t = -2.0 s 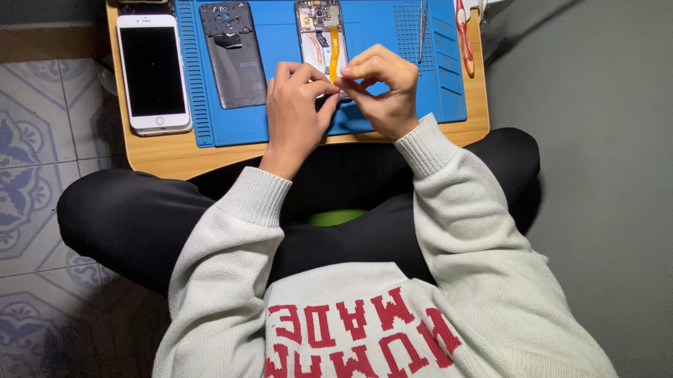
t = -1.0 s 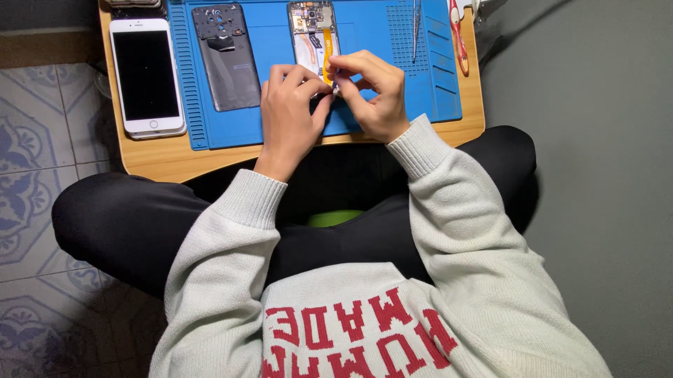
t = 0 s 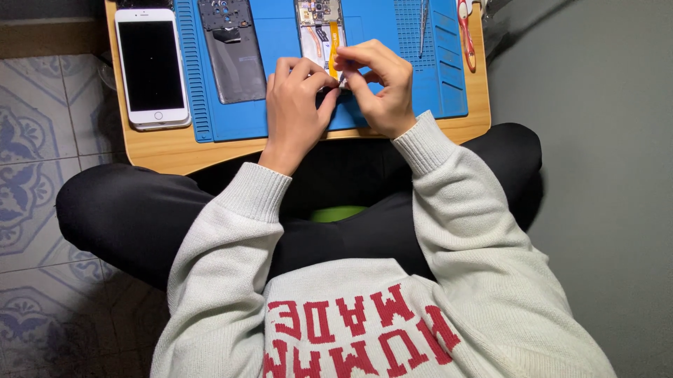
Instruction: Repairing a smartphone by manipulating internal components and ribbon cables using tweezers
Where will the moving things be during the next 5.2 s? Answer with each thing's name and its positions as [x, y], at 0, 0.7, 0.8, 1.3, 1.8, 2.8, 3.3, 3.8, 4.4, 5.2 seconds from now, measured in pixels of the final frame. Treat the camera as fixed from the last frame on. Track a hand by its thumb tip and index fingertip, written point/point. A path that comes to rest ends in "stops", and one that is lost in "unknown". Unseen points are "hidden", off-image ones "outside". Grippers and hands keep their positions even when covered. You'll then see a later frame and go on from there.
small blue screwdriver: [345, 73] [345, 71] [343, 73] [342, 73] [344, 71] [356, 64] [389, 39] outside outside outside
left hand: [336, 88]/[332, 88] [337, 89]/[333, 87] [336, 90]/[333, 86] [339, 98]/[335, 83] [339, 98]/[333, 84] [339, 88]/[337, 89] [345, 88]/[343, 89] [341, 78]/[343, 80] [352, 82]/[347, 82] [345, 78]/[345, 75]
right hand: [347, 65]/[337, 54] [351, 66]/[340, 50] [347, 69]/[337, 57] [344, 70]/[335, 54] [344, 71]/[337, 55] [359, 59]/[361, 39] [381, 29]/[395, 29] outside outside outside

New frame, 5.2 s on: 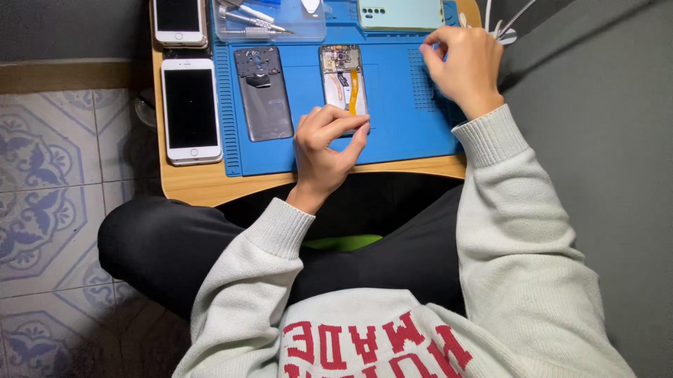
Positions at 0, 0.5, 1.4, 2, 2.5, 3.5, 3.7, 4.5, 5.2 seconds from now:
metal tweezers: hidden hidden [458, 30] [440, 58] [436, 62] [430, 56] [406, 77] [391, 86] [393, 90]
left hand: [366, 123]/[367, 120] [369, 123]/[365, 121] [361, 116]/[358, 117] [349, 106]/[350, 103] [351, 107]/[351, 102] [355, 112]/[354, 110] [355, 113]/[357, 109] [357, 117]/[362, 114] [360, 120]/[365, 117]
right hand: [425, 43]/[427, 47] [436, 63]/[434, 59] [443, 33]/[440, 61] [424, 60]/[424, 58] [425, 68]/[428, 70] [405, 66]/[403, 69] [387, 91]/[380, 92] [375, 93]/[368, 99] [375, 96]/[369, 103]

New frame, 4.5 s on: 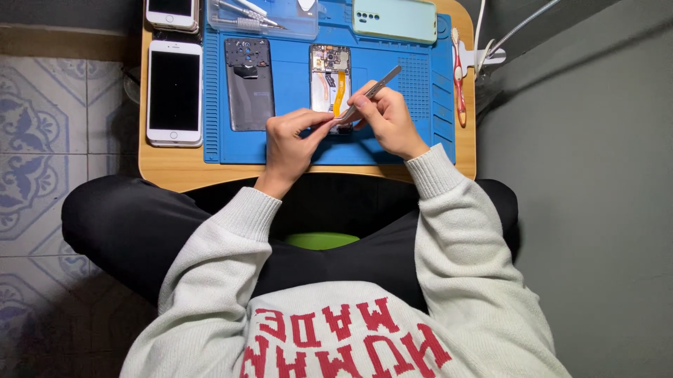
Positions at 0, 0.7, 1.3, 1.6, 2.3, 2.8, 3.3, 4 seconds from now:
metal tweezers: [371, 92] [372, 96] [371, 100] [372, 100] [373, 102] [395, 68] [365, 31] [364, 33]
left hand: [333, 119]/[337, 116] [336, 122]/[341, 120] [337, 128]/[340, 128] [337, 126]/[340, 127] [337, 130]/[341, 130] [340, 129]/[337, 122] [343, 136]/[337, 125] [342, 136]/[336, 129]
right hand: [354, 98]/[347, 102] [353, 101]/[347, 107] [354, 104]/[350, 112] [355, 104]/[350, 112] [355, 107]/[351, 116] [368, 68]/[367, 77] [347, 22]/[346, 28] [344, 27]/[344, 31]

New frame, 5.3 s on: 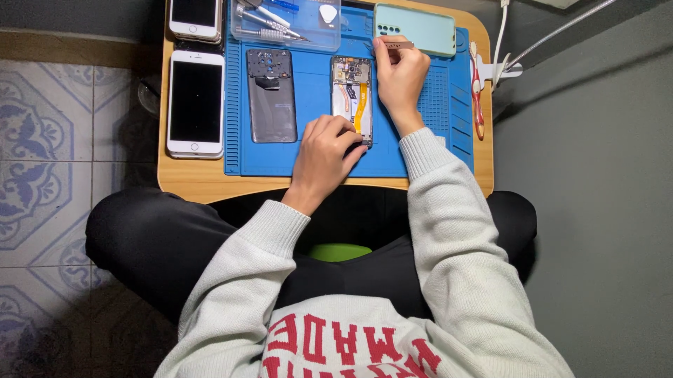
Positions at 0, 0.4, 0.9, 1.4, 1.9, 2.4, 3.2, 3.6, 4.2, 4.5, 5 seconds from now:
metal tweezers: [393, 45] [395, 45] [387, 48] [386, 47] [386, 47] [390, 46] [457, 85] [451, 83] [445, 81] [444, 86] [443, 93]
left hand: [365, 147]/[358, 141] [364, 149]/[359, 141] [365, 148]/[359, 141] [364, 148]/[357, 141] [364, 147]/[358, 142] [365, 147]/[358, 141] [359, 149]/[349, 133] [359, 147]/[347, 130] [353, 149]/[343, 132] stops
right hand: [377, 38]/[375, 42] [376, 39]/[375, 43] [368, 41]/[366, 43] [368, 41]/[367, 44] [368, 42]/[366, 45] [371, 39]/[370, 42] [458, 76]/[444, 65] [453, 83]/[452, 69] [443, 88]/[447, 73] [422, 65]/[416, 61] [303, 9]/[313, 13]

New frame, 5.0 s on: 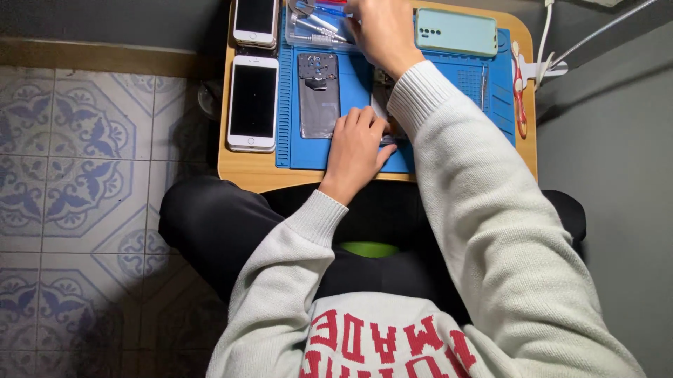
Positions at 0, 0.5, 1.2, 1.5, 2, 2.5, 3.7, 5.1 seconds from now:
small blue screwdriver: [328, 9] [370, 47] [440, 111] [439, 108] [425, 127] stops
left hand: [395, 148]/[383, 129] [395, 146]/[384, 131] [402, 148]/[400, 135] [405, 147]/[403, 136] [405, 147]/[401, 137] [404, 146]/[402, 138] [399, 147]/[399, 138] [407, 141]/[405, 140]

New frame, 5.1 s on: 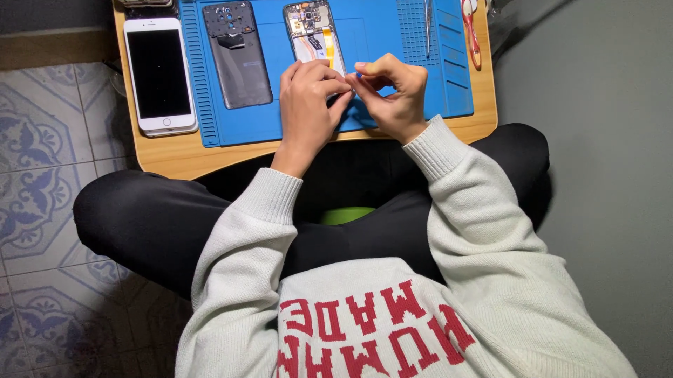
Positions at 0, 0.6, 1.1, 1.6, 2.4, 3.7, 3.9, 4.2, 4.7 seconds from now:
left hand: [351, 92]/[348, 91] [351, 94]/[350, 91] [352, 92]/[348, 92] [351, 100]/[347, 90] [347, 103]/[345, 90] [346, 105]/[337, 93] [346, 105]/[337, 93] [346, 104]/[337, 92] [351, 102]/[341, 95]
right hand: [348, 77]/[360, 74] [352, 78]/[363, 75] [347, 79]/[351, 73] [349, 77]/[349, 69] [354, 76]/[349, 63] [353, 77]/[349, 63] [350, 78]/[347, 64] [355, 75]/[350, 60] [371, 63]/[372, 45]

